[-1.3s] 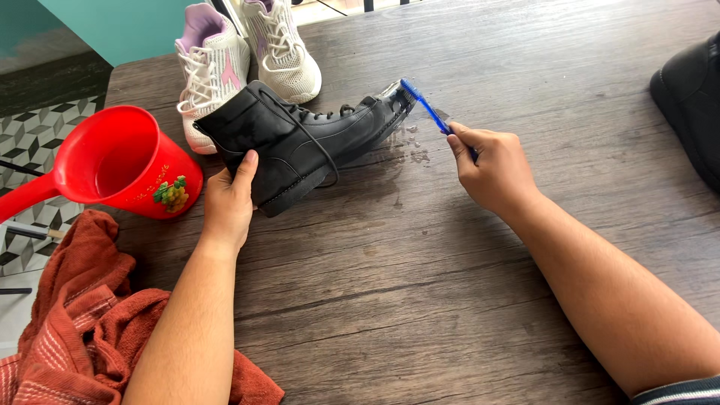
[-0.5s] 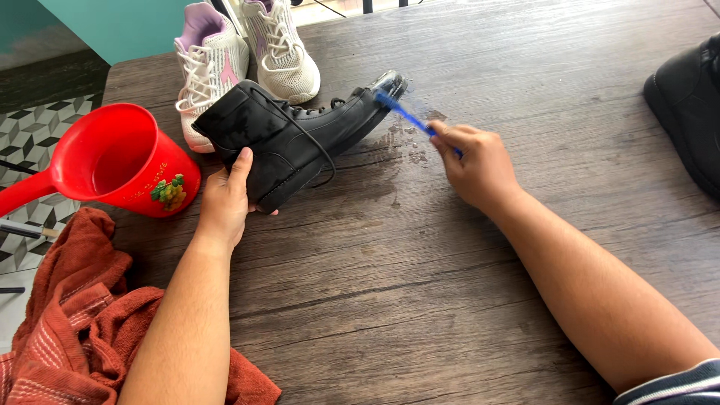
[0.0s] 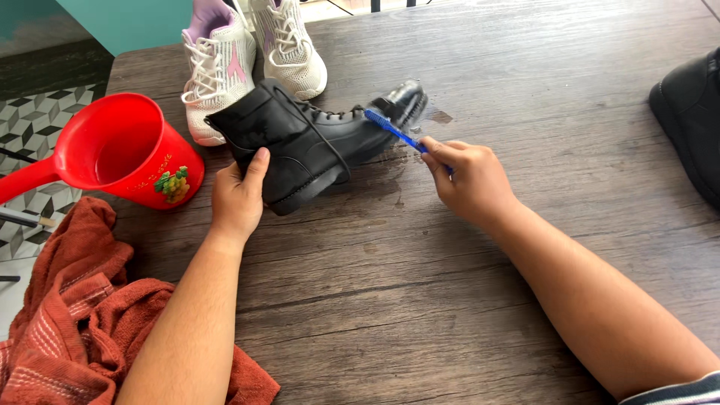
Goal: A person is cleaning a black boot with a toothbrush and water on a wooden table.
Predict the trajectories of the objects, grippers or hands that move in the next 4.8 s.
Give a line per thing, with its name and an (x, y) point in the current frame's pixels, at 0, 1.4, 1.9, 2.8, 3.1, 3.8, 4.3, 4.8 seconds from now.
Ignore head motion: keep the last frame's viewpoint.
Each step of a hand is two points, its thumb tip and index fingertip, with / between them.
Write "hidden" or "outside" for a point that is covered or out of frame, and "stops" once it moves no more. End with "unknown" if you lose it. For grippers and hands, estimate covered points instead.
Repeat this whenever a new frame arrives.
black lace-up boot: (313, 141) (312, 141) (306, 145) (326, 154) (324, 148) (312, 142) (310, 138) (328, 142)
blue toothbrush: (405, 137) (390, 149) (405, 132) (386, 158) (379, 164) (403, 137) (375, 166) (375, 169)
left hand: (261, 149)/(270, 178) (261, 153)/(274, 193) (263, 156)/(280, 197) (288, 168)/(285, 202) (284, 160)/(284, 199) (262, 158)/(287, 193) (269, 153)/(293, 185) (287, 162)/(299, 198)
right hand: (433, 149)/(422, 134) (421, 158)/(410, 147) (426, 151)/(418, 138) (414, 170)/(405, 159) (406, 178)/(395, 168) (414, 165)/(406, 150) (402, 182)/(390, 170) (403, 177)/(392, 166)

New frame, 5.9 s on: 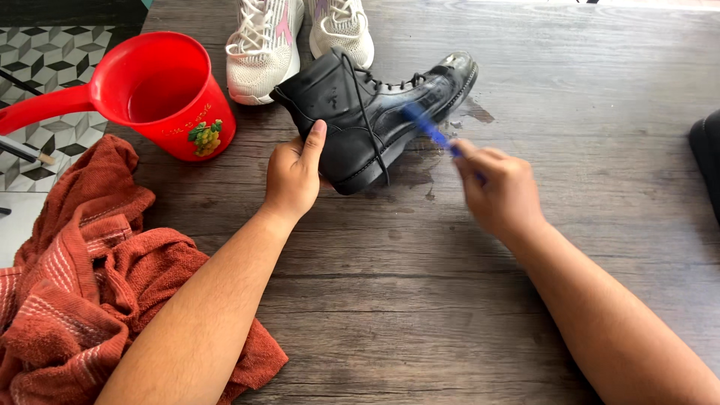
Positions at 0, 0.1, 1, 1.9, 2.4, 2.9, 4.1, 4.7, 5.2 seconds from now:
black lace-up boot: (369, 118) (365, 114) (363, 112) (393, 128) (393, 126) (377, 120) (391, 122) (431, 87) (436, 94)
blue toothbrush: (440, 137) (419, 156) (440, 133) (482, 121) (406, 171) (414, 168) (395, 178) (437, 146) (449, 128)
left hand: (315, 126)/(325, 166) (318, 120)/(330, 164) (314, 121)/(339, 148) (334, 140)/(339, 180) (339, 137)/(340, 179) (321, 128)/(334, 170) (325, 125)/(336, 155) (385, 82)/(385, 97) (381, 89)/(387, 111)
right hand: (463, 156)/(457, 140) (445, 171)/(434, 155) (457, 158)/(446, 143) (492, 148)/(485, 134) (434, 187)/(423, 174) (443, 181)/(433, 169) (424, 194)/(414, 181) (466, 164)/(460, 148) (474, 147)/(470, 131)

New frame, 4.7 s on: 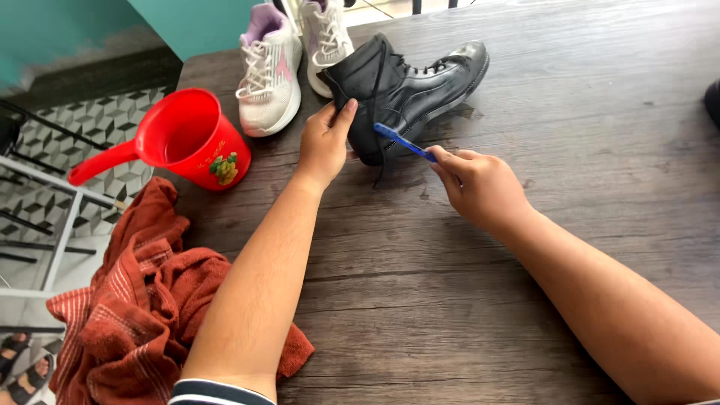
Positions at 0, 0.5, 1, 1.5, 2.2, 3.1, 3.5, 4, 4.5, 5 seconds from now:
black lace-up boot: (399, 96) (406, 101) (410, 112) (410, 105) (400, 121) (394, 114) (395, 114) (405, 115) (394, 106) (388, 100)
blue toothbrush: (412, 147) (422, 129) (423, 122) (419, 120) (435, 122) (404, 127) (435, 96) (414, 105) (419, 127) (415, 135)
left hand: (355, 98)/(362, 111) (354, 105)/(365, 123) (345, 116)/(359, 135) (340, 108)/(358, 128) (343, 113)/(333, 141) (341, 113)/(333, 141) (341, 113)/(335, 141) (351, 117)/(370, 128) (334, 105)/(356, 104) (339, 106)/(360, 111)
right hand: (441, 159)/(434, 146) (447, 143)/(443, 129) (445, 141)/(437, 129) (444, 132)/(435, 120) (455, 131)/(476, 147) (430, 130)/(424, 125) (454, 110)/(452, 101) (437, 119)/(430, 109) (437, 145)/(431, 136) (436, 150)/(429, 143)

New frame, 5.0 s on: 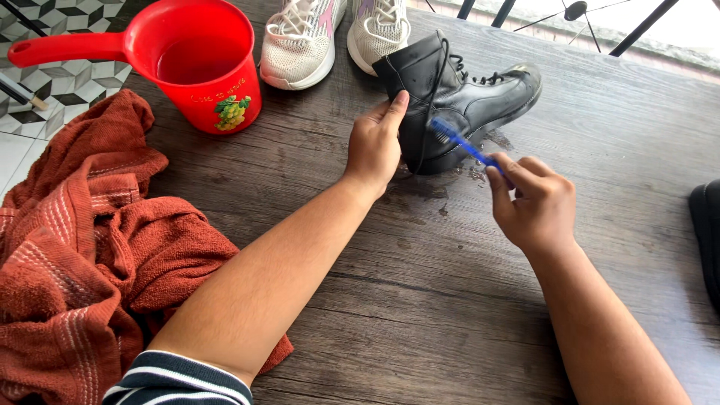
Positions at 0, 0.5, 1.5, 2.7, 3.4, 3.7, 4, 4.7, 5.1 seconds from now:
black lace-up boot: (456, 104) (459, 109) (471, 125) (457, 119) (462, 119) (462, 122) (475, 122) (461, 120) (457, 115)
blue toothbrush: (472, 151) (467, 164) (491, 143) (547, 122) (492, 161) (504, 144) (536, 130) (650, 141) (629, 159)
left hand: (402, 90)/(417, 104) (409, 95)/(426, 101) (428, 113)/(438, 127) (405, 90)/(423, 102) (417, 95)/(430, 107) (410, 114)/(420, 122) (439, 149)/(449, 121) (413, 166)/(405, 84) (504, 110)/outside
right hand: (489, 173)/(485, 164) (492, 176)/(491, 169) (499, 156)/(499, 144) (525, 149)/(528, 138) (486, 178)/(486, 168) (498, 165)/(497, 151) (521, 151)/(526, 135) (591, 139)/(587, 180) (596, 176)/(603, 181)

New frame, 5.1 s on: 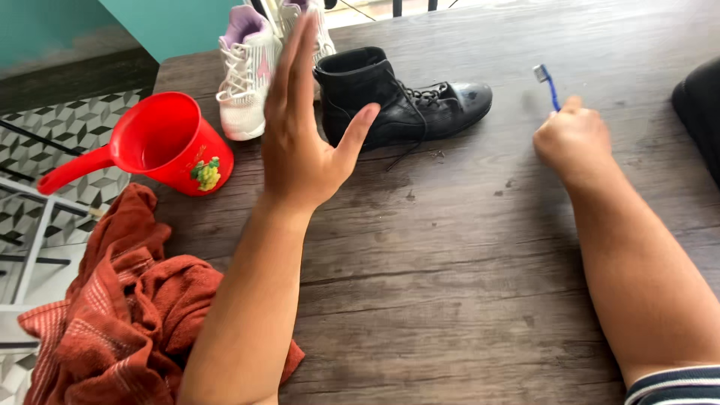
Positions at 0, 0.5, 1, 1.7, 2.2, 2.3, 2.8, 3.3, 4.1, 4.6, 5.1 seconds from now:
black lace-up boot: (394, 107) (394, 107) (394, 107) (394, 107) (382, 125) (372, 144) (350, 151) (355, 158) (342, 158) (351, 161) (375, 156)
blue toothbrush: (552, 92) (541, 90) (536, 94) (522, 103) stops
rust-red towel: (129, 309) (167, 340) (164, 368) (557, 255) (550, 222) (542, 211) (474, 180) (460, 181) (442, 177) (441, 193) (517, 208)
left hand: (372, 106)/(301, 27) (175, 313)/(71, 265) (125, 374)/(71, 344) (341, 149)/(312, 109) (347, 107)/(343, 115) (333, 118)/(332, 133) (334, 143)/(330, 170) (333, 140)/(336, 183) (313, 145)/(333, 189) (314, 145)/(329, 190) (310, 141)/(321, 185)
right hand: (550, 115)/(563, 116) (557, 137)/(559, 137) unknown

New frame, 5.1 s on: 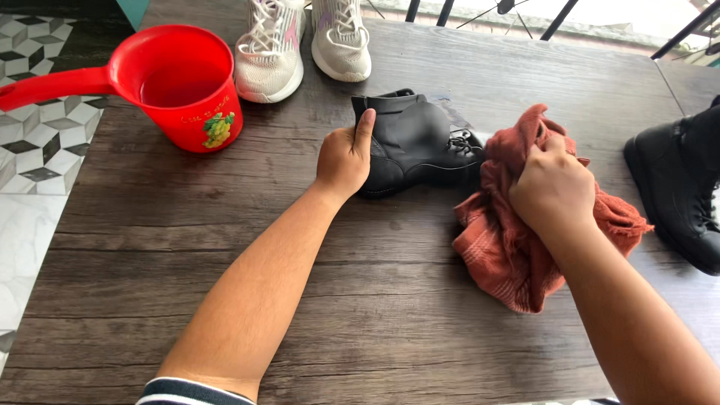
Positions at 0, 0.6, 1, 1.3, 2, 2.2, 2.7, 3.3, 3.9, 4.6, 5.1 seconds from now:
black lace-up boot: (414, 146) (393, 135) (392, 127) (391, 143) (388, 123) (396, 124) (385, 119) (376, 106) (438, 89) (451, 107) (372, 58)
rust-red towel: (534, 214) (511, 186) (503, 182) (524, 200) (530, 187) (521, 192) (507, 187) (499, 202) (502, 222) (502, 222) (500, 216)
left hand: (371, 116)/(361, 164) (358, 107)/(373, 160) (373, 108)/(381, 160) (343, 99)/(355, 148) (326, 97)/(343, 144) (331, 99)/(347, 148) (324, 108)/(350, 145) (325, 100)/(326, 149) (408, 124)/(403, 167) (402, 209)/(399, 127) (397, 151)/(361, 98)
right hand: (511, 176)/(527, 163) (437, 198)/(446, 183) (433, 196)/(438, 178) (474, 192)/(470, 175) (483, 152)/(506, 110) (509, 138)/(537, 111) (425, 186)/(430, 177) (467, 260)/(476, 245) (421, 166)/(487, 98) (536, 100)/(496, 103) (404, 252)/(403, 191)

